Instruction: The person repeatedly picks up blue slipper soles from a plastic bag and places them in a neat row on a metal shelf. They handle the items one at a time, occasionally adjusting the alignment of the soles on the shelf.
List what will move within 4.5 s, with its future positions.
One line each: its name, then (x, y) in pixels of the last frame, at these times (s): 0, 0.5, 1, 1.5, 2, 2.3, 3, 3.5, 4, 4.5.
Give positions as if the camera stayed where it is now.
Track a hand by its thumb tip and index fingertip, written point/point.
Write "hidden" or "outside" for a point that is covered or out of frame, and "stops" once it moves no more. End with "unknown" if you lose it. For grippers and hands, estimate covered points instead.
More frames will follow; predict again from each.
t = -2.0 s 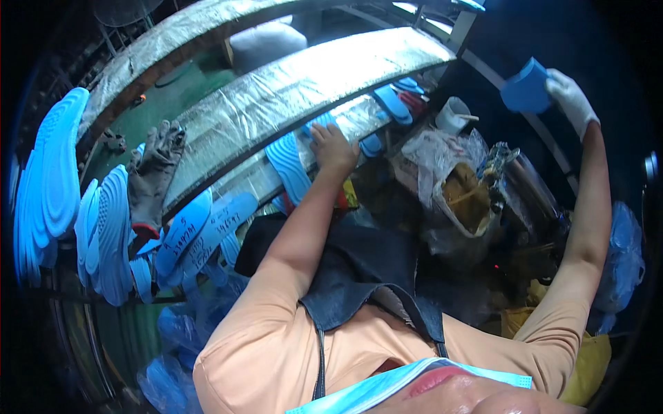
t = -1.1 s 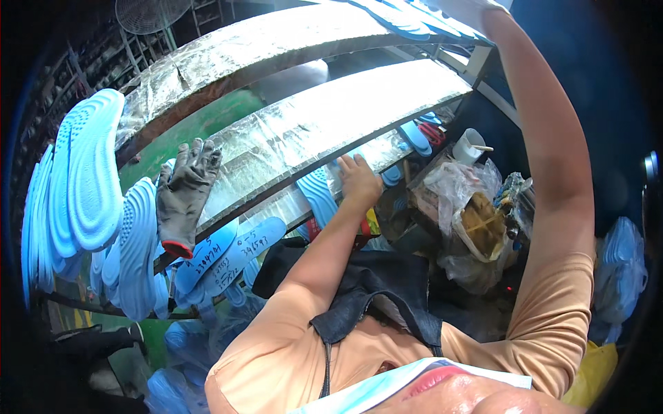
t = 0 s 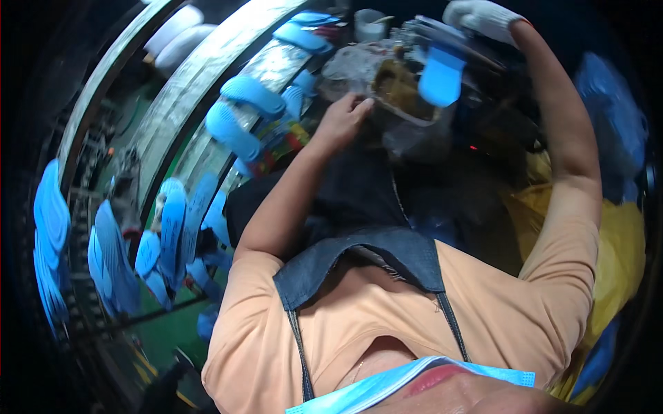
blue insole: (441, 75) (460, 12) (160, 5) outside (150, 10) stops
blue insole: (232, 130) (232, 130) (232, 130) (212, 137) (304, 110) (439, 104) (454, 55) outside (136, 39) (108, 59)
left hand: (369, 101)/(361, 95) (245, 129)/(219, 123) (245, 128)/(220, 124) (247, 126)/(225, 125) (300, 120)/(328, 92) (422, 101)/(447, 99) (288, 88)/(254, 88) (291, 93)/(259, 86) (288, 96)/(257, 89) (269, 97)/(266, 83)
right hand: (462, 28)/(454, 26) outside outside outside outside outside (462, 32)/(465, 39) outside (142, 4)/outside (145, 44)/(127, 23)

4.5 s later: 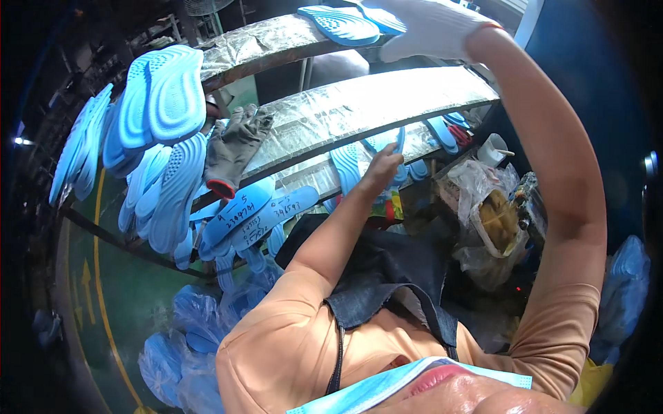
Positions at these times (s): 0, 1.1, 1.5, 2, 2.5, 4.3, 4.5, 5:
blue insole: (385, 141) (521, 197) (545, 112) (292, 33) (300, 37) stops
blue insole: (347, 168) (347, 168) (347, 168) (347, 168) (352, 175) (488, 84) (465, 86) (466, 76)
left hand: (401, 163)/(400, 148) (409, 187)/(401, 174) (365, 175)/(335, 157) (360, 173)/(338, 155) (352, 167)/(339, 154) (402, 173)/(382, 148) (403, 175)/(383, 151) (398, 173)/(381, 150)
right hand: (393, 56)/(377, 17) (542, 185)/(537, 182) (560, 106)/(555, 103) (298, 5)/(299, 3) outside (498, 68)/(497, 76) (472, 75)/(481, 82) (471, 89)/(479, 81)

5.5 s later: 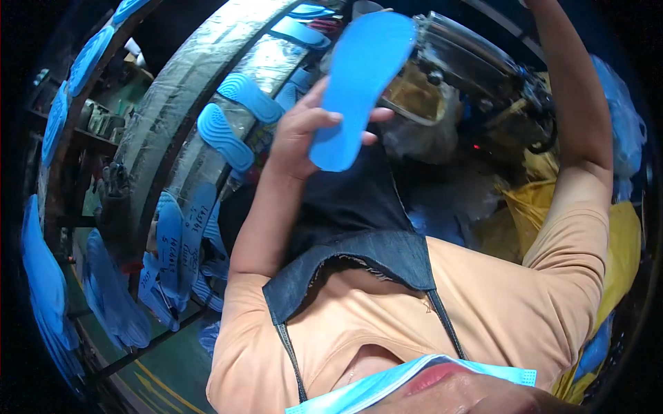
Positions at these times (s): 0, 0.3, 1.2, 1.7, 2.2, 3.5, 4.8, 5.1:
blue insole: (359, 88) (455, 102) outside outside outside hidden hidden hidden
blue insole: (225, 137) (225, 137) (225, 137) (229, 126) (232, 118) (461, 64) outside outside
blue insole: (251, 97) (251, 97) (251, 97) (251, 97) (251, 97) (251, 97) (234, 88) (279, 102)
left hand: (340, 119)/(358, 73) (443, 107)/(454, 100) (241, 132)/(221, 123) (251, 131)/(226, 116) (251, 127)/(221, 111) (283, 97)/(254, 88) (275, 104)/(254, 90) (291, 116)/(294, 75)
right hand: outside (492, 16)/(486, 1) outside outside outside (474, 42)/(466, 42) (269, 0)/outside outside

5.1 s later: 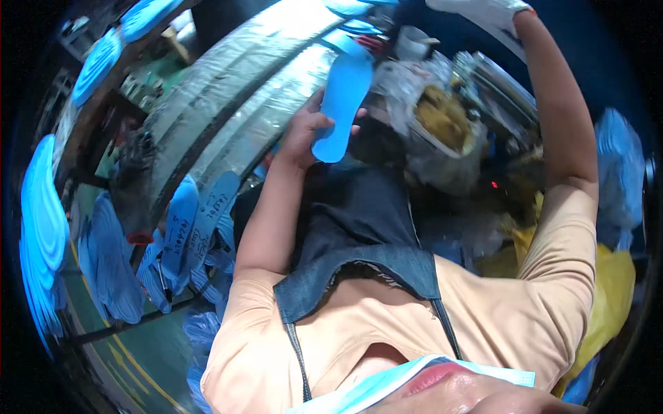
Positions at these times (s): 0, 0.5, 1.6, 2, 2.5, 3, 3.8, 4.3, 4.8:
blue insole: (343, 103) (510, 161) (292, 16) (305, 11) (259, 17) hidden hidden hidden hidden
left hand: (333, 122)/(341, 84) (475, 137)/(482, 138) (366, 135)/(371, 134) (364, 132)/(371, 129) (367, 136)/(370, 133) (360, 132)/(367, 135) (450, 224)/(444, 223) (446, 219)/(438, 216) (445, 218)/(436, 213)
right hand: (429, 2)/outside (529, 80)/(522, 63) outside outside (294, 22)/(299, 5) (451, 127)/(461, 102) (437, 333)/(442, 330) (449, 325)/(460, 314) (449, 323)/(461, 317)

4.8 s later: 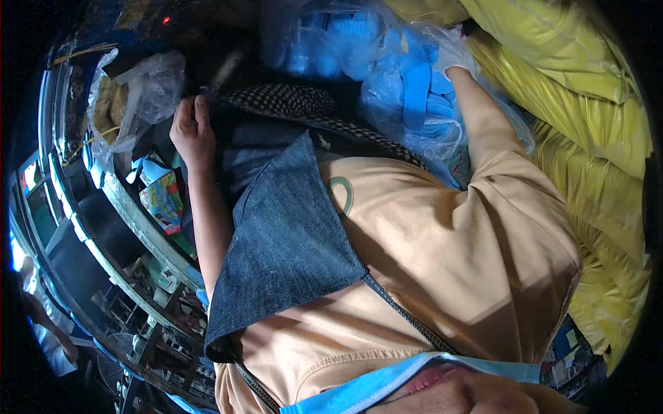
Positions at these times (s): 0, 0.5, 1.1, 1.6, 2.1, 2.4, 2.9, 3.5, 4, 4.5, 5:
stack of blue insoles: (425, 88) (425, 88) (422, 84) (421, 81) (429, 76) (432, 75) (428, 75) (427, 74) (438, 68) (294, 42) (214, 72)
left hand: (200, 97)/(200, 102) (199, 96)/(200, 101) (201, 97)/(201, 101) (203, 95)/(201, 100) (203, 99)/(202, 103) (204, 95)/(201, 99) (205, 95)/(202, 98) (204, 95)/(202, 100) (201, 95)/(201, 96) (289, 98)/(281, 37) (197, 115)/(196, 54)
right hand: (439, 48)/(438, 29) (412, 79)/(420, 79) (410, 73)/(417, 58) (410, 71)/(427, 55) (432, 61)/(429, 34) (436, 60)/(436, 36) (429, 60)/(432, 36) (428, 65)/(431, 42) (459, 92)/(452, 63) (353, 70)/(322, 23) (290, 55)/(261, 14)

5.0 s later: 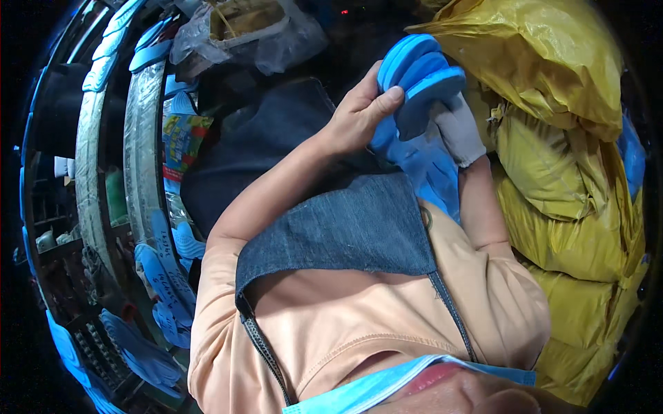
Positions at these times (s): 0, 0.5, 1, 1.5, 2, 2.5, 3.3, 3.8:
stack of blue insoles: (417, 81) (408, 110) (430, 116) (388, 96) (385, 92) (391, 91) (342, 56) (169, 140)
stack of blue insoles: hidden hidden hidden (436, 192) (436, 192) (436, 191) (326, 17) (169, 63)
left hand: (401, 88)/(406, 61) (398, 84)/(402, 69) (437, 105)/(429, 78) (378, 70)/(385, 72) (376, 71)/(382, 70) (380, 67)/(389, 70) (333, 82)/(331, 38) (130, 162)/(140, 131)
right hand: (426, 108)/(424, 74) (429, 75)/(435, 37) (456, 101)/(464, 59) (444, 199)/(453, 197) (441, 194)/(450, 189) (438, 198)/(449, 191) (357, 33)/outside (180, 36)/(170, 51)

